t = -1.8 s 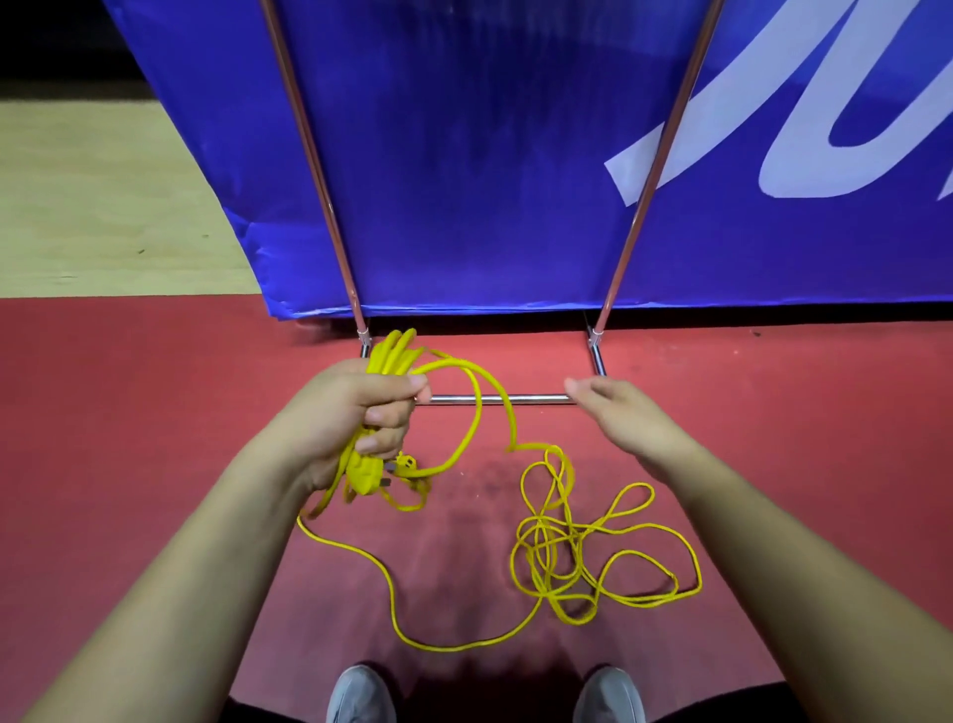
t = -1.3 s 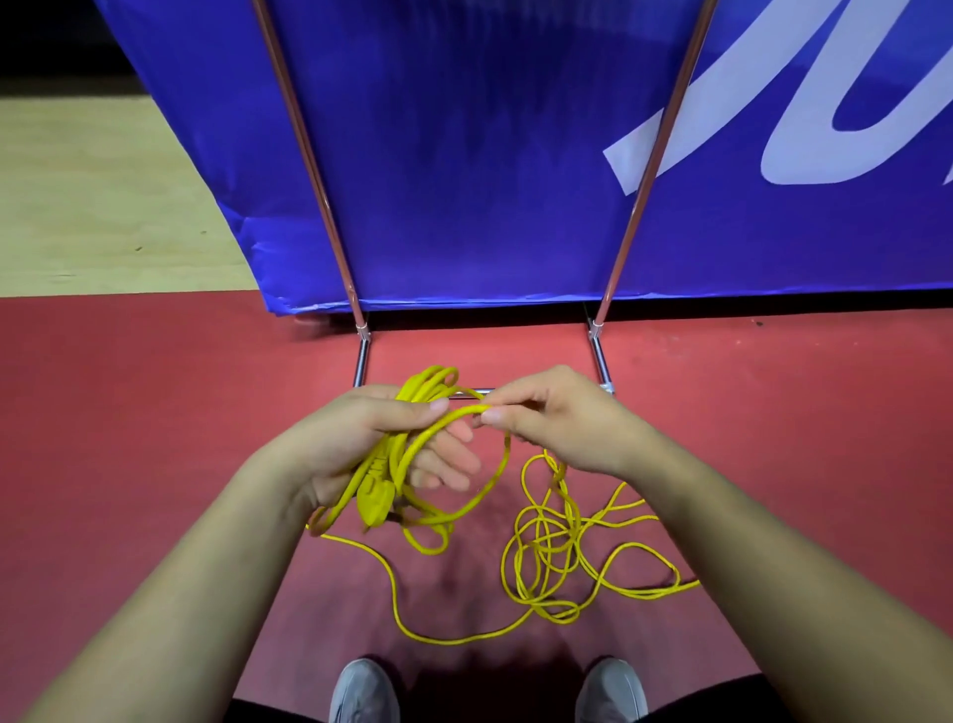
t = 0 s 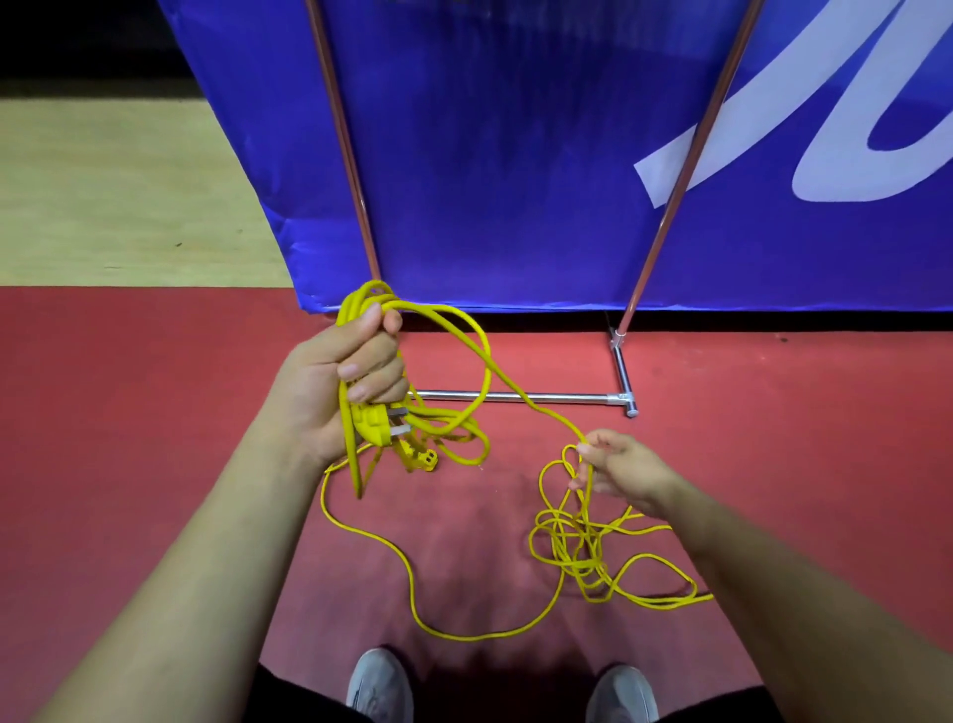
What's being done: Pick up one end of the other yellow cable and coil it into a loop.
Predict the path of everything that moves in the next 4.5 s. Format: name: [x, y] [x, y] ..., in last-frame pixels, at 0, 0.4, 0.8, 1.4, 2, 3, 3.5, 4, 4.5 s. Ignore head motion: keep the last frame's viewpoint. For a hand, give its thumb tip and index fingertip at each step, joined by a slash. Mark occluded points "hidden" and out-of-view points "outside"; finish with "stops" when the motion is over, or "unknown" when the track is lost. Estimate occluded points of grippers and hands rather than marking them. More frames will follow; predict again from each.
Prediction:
yellow extension cable: [384, 402] [434, 406] [393, 433] [400, 444] [374, 410] [435, 445] [364, 409] [444, 459] [390, 436]
left hand: [390, 312]/[398, 326] [477, 381]/[480, 398] [419, 359]/[439, 374] [450, 382]/[438, 406] [354, 330]/[359, 342] [447, 369]/[437, 390] [362, 317]/[358, 338] [485, 401]/[485, 423] [402, 362]/[406, 377]
right hand: [577, 450]/[583, 456] [526, 454]/[526, 463] [615, 394]/[619, 405] [591, 346]/[590, 349] [540, 434]/[552, 452] [571, 389]/[560, 387] [572, 378]/[559, 381] [518, 511]/[508, 515] [497, 455]/[513, 463]

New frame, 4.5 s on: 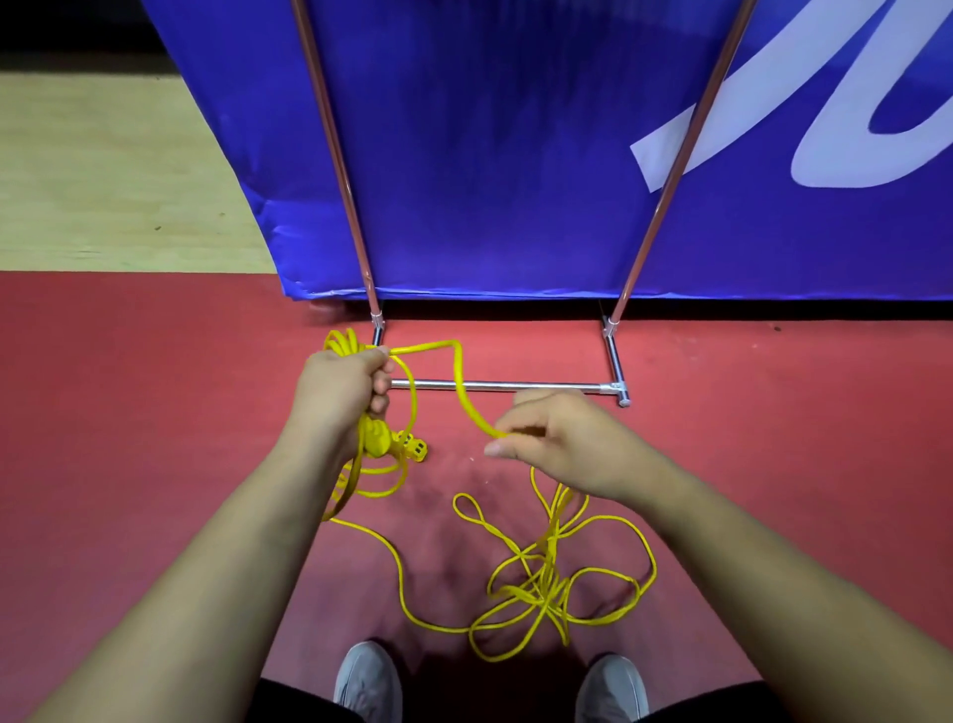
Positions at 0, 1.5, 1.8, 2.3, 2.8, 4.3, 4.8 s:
yellow extension cable: [372, 429] [422, 445] [443, 475] [438, 460] [433, 452] [415, 451] [454, 451]
left hand: [386, 350]/[390, 367] [463, 423]/[460, 446] [492, 436]/[499, 459] [478, 433]/[488, 457] [467, 389]/[470, 407] [445, 396]/[465, 425] [491, 409]/[507, 427]
right hand: [485, 449]/[502, 458] [543, 400]/[535, 400] [493, 430]/[499, 448] [554, 396]/[549, 401] [537, 448]/[549, 453] [549, 391]/[536, 402] [537, 364]/[551, 394]

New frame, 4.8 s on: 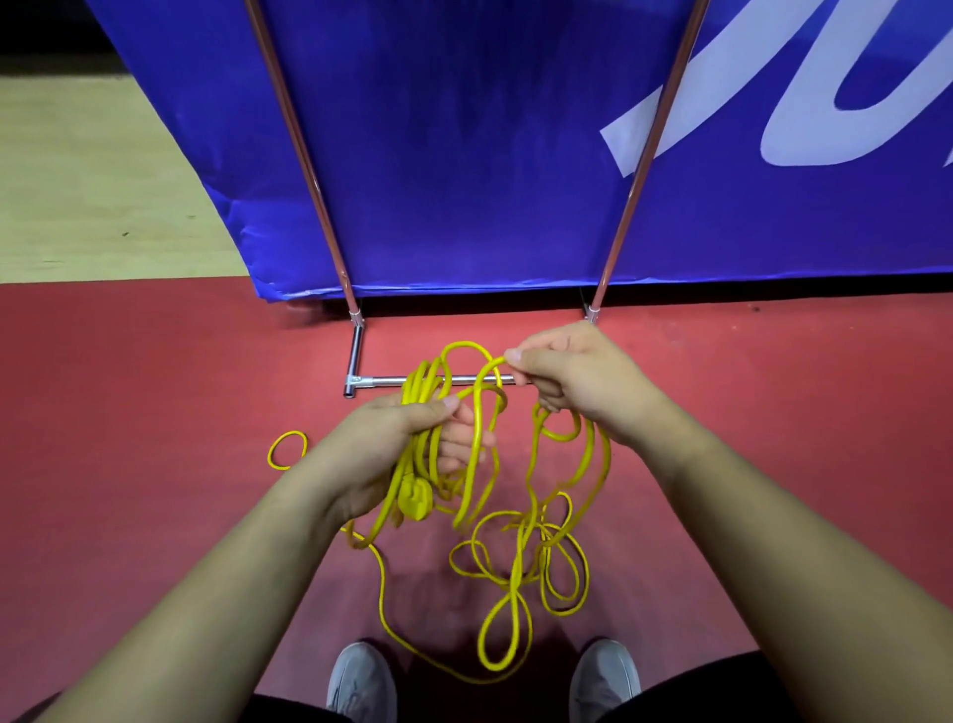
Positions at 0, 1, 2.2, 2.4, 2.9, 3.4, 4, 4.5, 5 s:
yellow extension cable: [424, 447] [375, 425] [351, 417] [324, 408] [299, 417] [316, 439] [369, 443] [387, 447] [405, 448]
left hand: [460, 402]/[477, 421] [381, 336]/[374, 350] [356, 320]/[357, 336] [334, 323]/[334, 336] [314, 333]/[314, 343] [343, 373]/[346, 383] [401, 400]/[403, 418] [431, 389]/[433, 408] [455, 402]/[443, 429]
right hand: [505, 354]/[520, 384] [542, 422]/[523, 409] [502, 427]/[515, 437] [535, 387]/[550, 411] [567, 402]/[562, 409] [520, 382]/[493, 377] [525, 448]/[529, 468] [499, 394]/[485, 402] [477, 420]/[489, 422]

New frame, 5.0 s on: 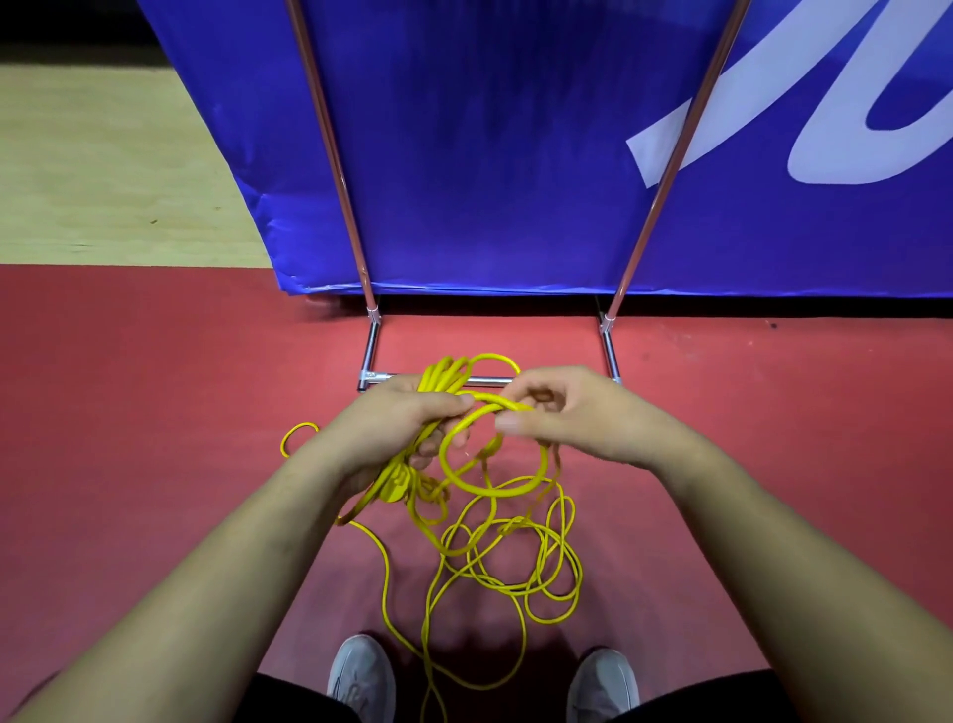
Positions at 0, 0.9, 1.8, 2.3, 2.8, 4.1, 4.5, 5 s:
yellow extension cable: [424, 444] [387, 428] [424, 456] [435, 450] [435, 477] [451, 475] [468, 479] [492, 434]
left hand: [476, 401]/[463, 428] [425, 378]/[424, 399] [460, 436]/[469, 437] [469, 412]/[469, 414] [477, 428]/[469, 425] [473, 442]/[449, 440] [472, 434]/[459, 432] [461, 446]/[462, 418]
right hand: [496, 420]/[507, 423] [551, 404]/[550, 411] [535, 385]/[516, 379] [525, 402]/[535, 413] [475, 400]/[469, 393] [494, 416]/[486, 351] [499, 425]/[509, 422] [529, 380]/[541, 371]

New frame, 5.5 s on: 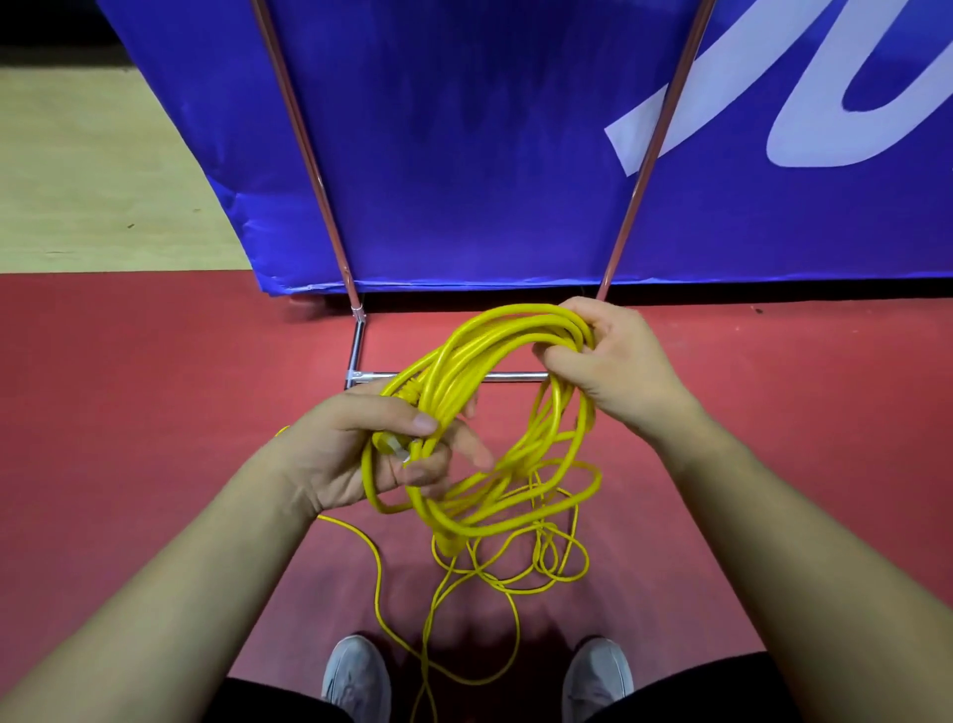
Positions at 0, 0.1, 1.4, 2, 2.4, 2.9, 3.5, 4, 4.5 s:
yellow extension cable: [476, 420] [469, 430] [330, 365] [399, 397] [403, 440] [416, 427] [422, 466] [412, 411] [378, 369]
left hand: [448, 435]/[481, 420] [443, 431]/[476, 425] [377, 348]/[379, 348] [411, 373]/[401, 374] [426, 409]/[448, 416] [428, 380]/[431, 392] [448, 433]/[455, 438] [387, 380]/[414, 373] [347, 316]/[355, 325]
right hand: [543, 356]/[548, 349] [548, 370]/[553, 360] [507, 412]/[518, 427] [528, 407]/[538, 413] [475, 374]/[476, 396] [496, 430]/[504, 432] [451, 368]/[456, 375] [516, 399]/[529, 419] [537, 428]/[557, 434]

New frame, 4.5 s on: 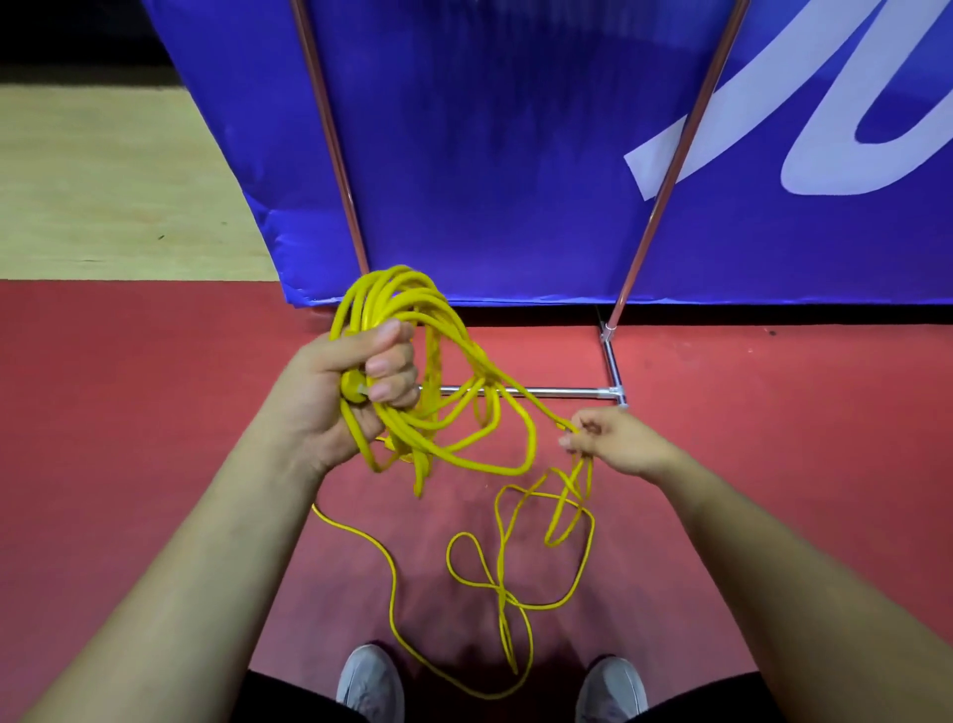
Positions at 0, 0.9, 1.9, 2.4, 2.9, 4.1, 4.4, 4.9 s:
yellow extension cable: [417, 380] [408, 397] [362, 376] [445, 455] [411, 465] [459, 445] [418, 416] [378, 404]
left hand: [407, 331]/[409, 339] [406, 336]/[397, 343] [370, 318]/[371, 316] [485, 427]/[496, 434] [449, 458]/[459, 464] [478, 400]/[464, 393] [424, 362]/[405, 367] [383, 348]/[366, 354]
right hand: [560, 442]/[581, 448] [594, 372]/[578, 374] [566, 418]/[568, 424] [503, 407]/[508, 424] [549, 392]/[540, 405] [514, 441]/[541, 440] [536, 424]/[537, 418] [569, 403]/[570, 399]

